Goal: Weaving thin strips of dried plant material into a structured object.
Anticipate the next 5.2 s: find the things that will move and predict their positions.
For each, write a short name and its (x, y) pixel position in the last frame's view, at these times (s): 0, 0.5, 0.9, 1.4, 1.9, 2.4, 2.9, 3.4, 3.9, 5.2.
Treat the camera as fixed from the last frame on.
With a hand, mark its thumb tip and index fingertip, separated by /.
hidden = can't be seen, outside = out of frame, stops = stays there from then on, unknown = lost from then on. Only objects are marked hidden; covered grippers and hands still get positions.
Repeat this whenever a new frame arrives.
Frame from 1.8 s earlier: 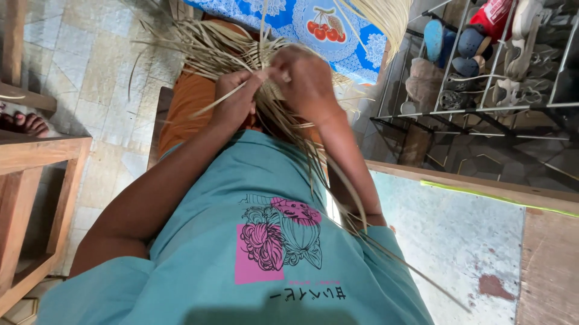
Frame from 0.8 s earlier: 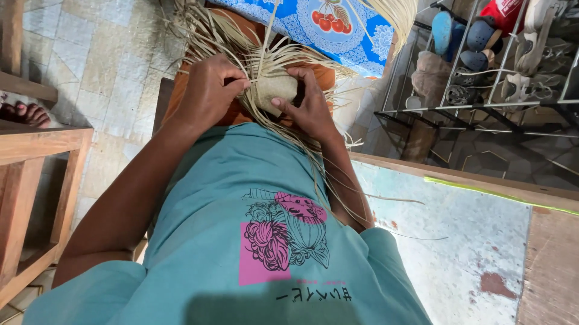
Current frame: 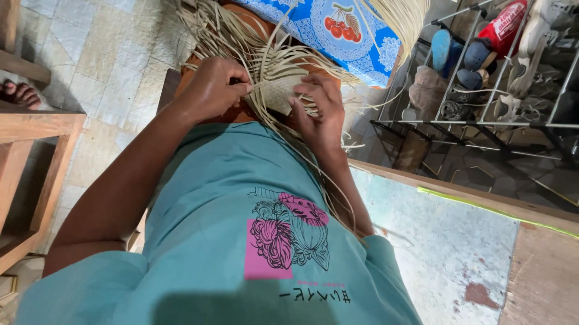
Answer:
partly woven straw piece with loose strips: (277, 89) (264, 78) (276, 72) (275, 78) (280, 77) (282, 70) (277, 75) (276, 75) (287, 73) (279, 86)
left hand: (252, 85)/(251, 84) (253, 88)/(245, 97) (256, 87)/(255, 89) (259, 95)/(254, 94) (260, 84)/(259, 87) (260, 78)/(260, 86) (272, 86)/(268, 91) (268, 83)/(269, 86) stops
right hand: (290, 97)/(295, 90) (246, 84)/(250, 79) (252, 100)/(260, 95) (261, 107)/(265, 105) (263, 108)/(262, 101) (269, 101)/(270, 103) (258, 65)/(286, 74) (265, 69)/(264, 67) (272, 103)/(285, 107) (255, 51)/(279, 70)

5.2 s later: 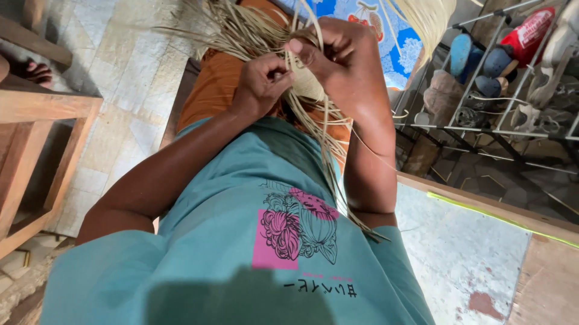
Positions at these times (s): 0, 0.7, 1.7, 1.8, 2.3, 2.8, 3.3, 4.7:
partly woven straw piece with loose strips: (304, 79) (305, 74) (312, 66) (312, 67) (311, 70) (309, 62) (301, 66) (303, 70)
left hand: (292, 73)/(287, 80) (294, 71)/(278, 87) (293, 64)/(278, 75) (297, 63)/(280, 69) outside (302, 68)/(294, 79) (297, 55)/(294, 61) (303, 58)/(299, 57)
right hand: (288, 41)/(309, 62) (290, 60)/(301, 65) (289, 90)/(302, 103) (283, 105)/(298, 111) (283, 107)/(312, 113) (286, 93)/(308, 108) (301, 63)/(302, 53) (301, 67)/(312, 61)

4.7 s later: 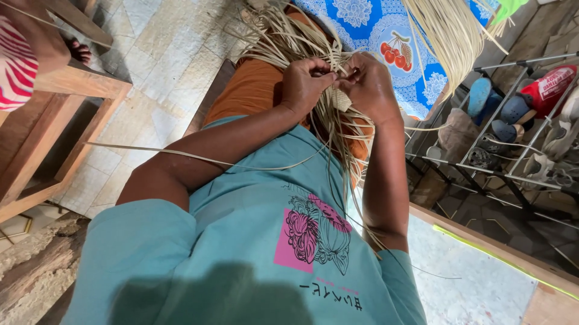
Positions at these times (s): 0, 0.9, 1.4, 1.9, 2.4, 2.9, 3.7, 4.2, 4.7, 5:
partly woven straw piece with loose strips: (337, 87) (347, 85) (342, 88) (344, 92) (336, 101) (331, 105) (317, 95) (317, 91) (336, 91) (340, 90)
left hand: (338, 75)/(334, 74) (335, 77)/(334, 76) (328, 73)/(332, 76) (319, 70)/(319, 65) (323, 83)/(311, 86) (312, 96)/(308, 96) (299, 96)/(298, 100) (309, 93)/(308, 98) (312, 97)/(312, 97) (314, 91)/(313, 95)
right hand: (335, 84)/(347, 79) (257, 120)/(262, 120) (354, 73)/(362, 70) (343, 94)/(354, 80) (333, 110)/(353, 93) (335, 111)/(350, 103) (318, 89)/(313, 82) (312, 75)/(312, 79) (307, 112)/(315, 115) (338, 104)/(339, 116)

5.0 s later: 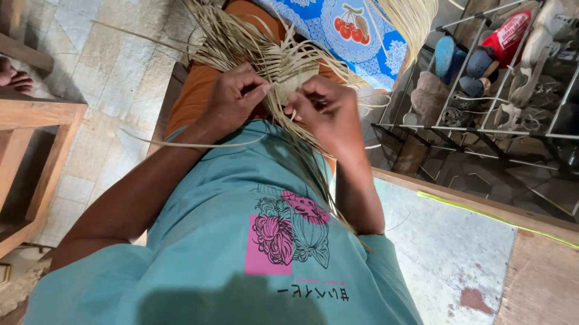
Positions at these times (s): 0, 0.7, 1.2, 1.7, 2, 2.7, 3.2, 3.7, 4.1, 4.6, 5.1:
partly woven straw piece with loose strips: (291, 79) (294, 81) (288, 84) (284, 88) (281, 84) (292, 79) (300, 82) (296, 81) (293, 92) stops
left hand: (267, 83)/(268, 87) (271, 82)/(273, 88) (276, 89)/(275, 95) (275, 86)/(274, 89) (276, 85)/(276, 85) (276, 85)/(276, 90) (284, 81)/(284, 87) (285, 84)/(283, 90) (288, 89)/(277, 96) (280, 81)/(273, 92) (278, 81)/(264, 94)
right hand: (289, 96)/(292, 108) (278, 117)/(272, 116) (278, 110)/(284, 107) (273, 68)/(269, 65) (273, 82)/(272, 80) (276, 114)/(287, 129) (288, 103)/(299, 125) (288, 102)/(292, 103) (294, 66)/(290, 76) (291, 66)/(299, 75) (284, 69)/(281, 62)

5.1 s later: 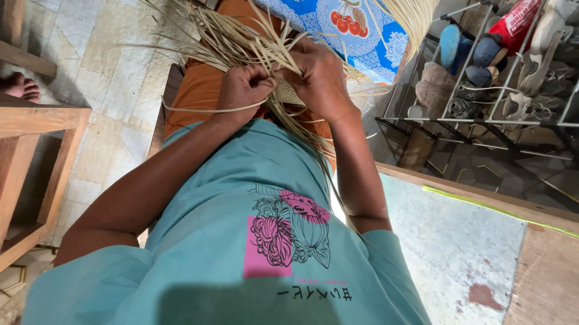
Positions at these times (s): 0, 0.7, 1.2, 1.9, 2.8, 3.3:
partly woven straw piece with loose strips: (286, 87) (288, 71) (292, 73) (292, 66) (291, 73) (302, 87)
left hand: (273, 79)/(259, 92) (285, 80)/(273, 63) (272, 36)/(267, 39) (243, 22)/(242, 48) (271, 75)/(261, 70) (218, 59)/(225, 73)
right hand: (277, 66)/(274, 60) (265, 114)/(267, 84) (285, 135)/(301, 106) (348, 148)/(366, 165) (298, 52)/(294, 57) (297, 111)/(310, 75)

